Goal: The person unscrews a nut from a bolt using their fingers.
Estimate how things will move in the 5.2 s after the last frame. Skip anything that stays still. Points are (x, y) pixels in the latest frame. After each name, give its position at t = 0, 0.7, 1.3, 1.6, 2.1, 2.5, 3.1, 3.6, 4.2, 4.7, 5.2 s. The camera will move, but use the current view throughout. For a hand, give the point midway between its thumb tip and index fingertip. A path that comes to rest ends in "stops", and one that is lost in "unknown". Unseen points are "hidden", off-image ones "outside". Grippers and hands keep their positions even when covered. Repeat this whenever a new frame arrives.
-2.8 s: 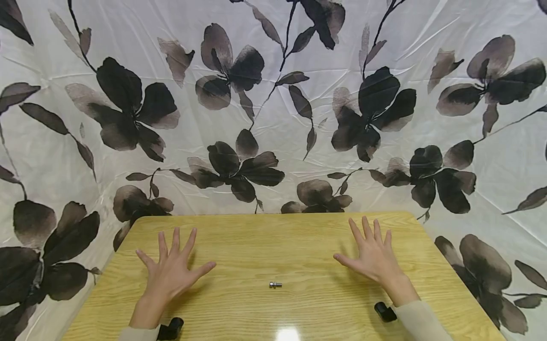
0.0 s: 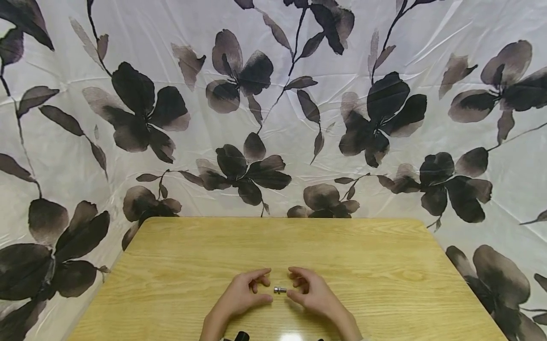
silver metal bolt: (280, 290) (280, 290) (279, 290) (279, 289) (285, 284) (289, 277) (281, 263) stops
small silver nut: (279, 290) (279, 290) (278, 290) (279, 289) (285, 284) (289, 277) (281, 263) stops
left hand: (265, 281) (266, 291) (267, 291) (269, 288) (276, 284) (280, 277) (271, 264) stops
right hand: (279, 278) (274, 290) (275, 291) (275, 288) (281, 281) (286, 274) (279, 261) (275, 260) (273, 257) (271, 261) (273, 255)

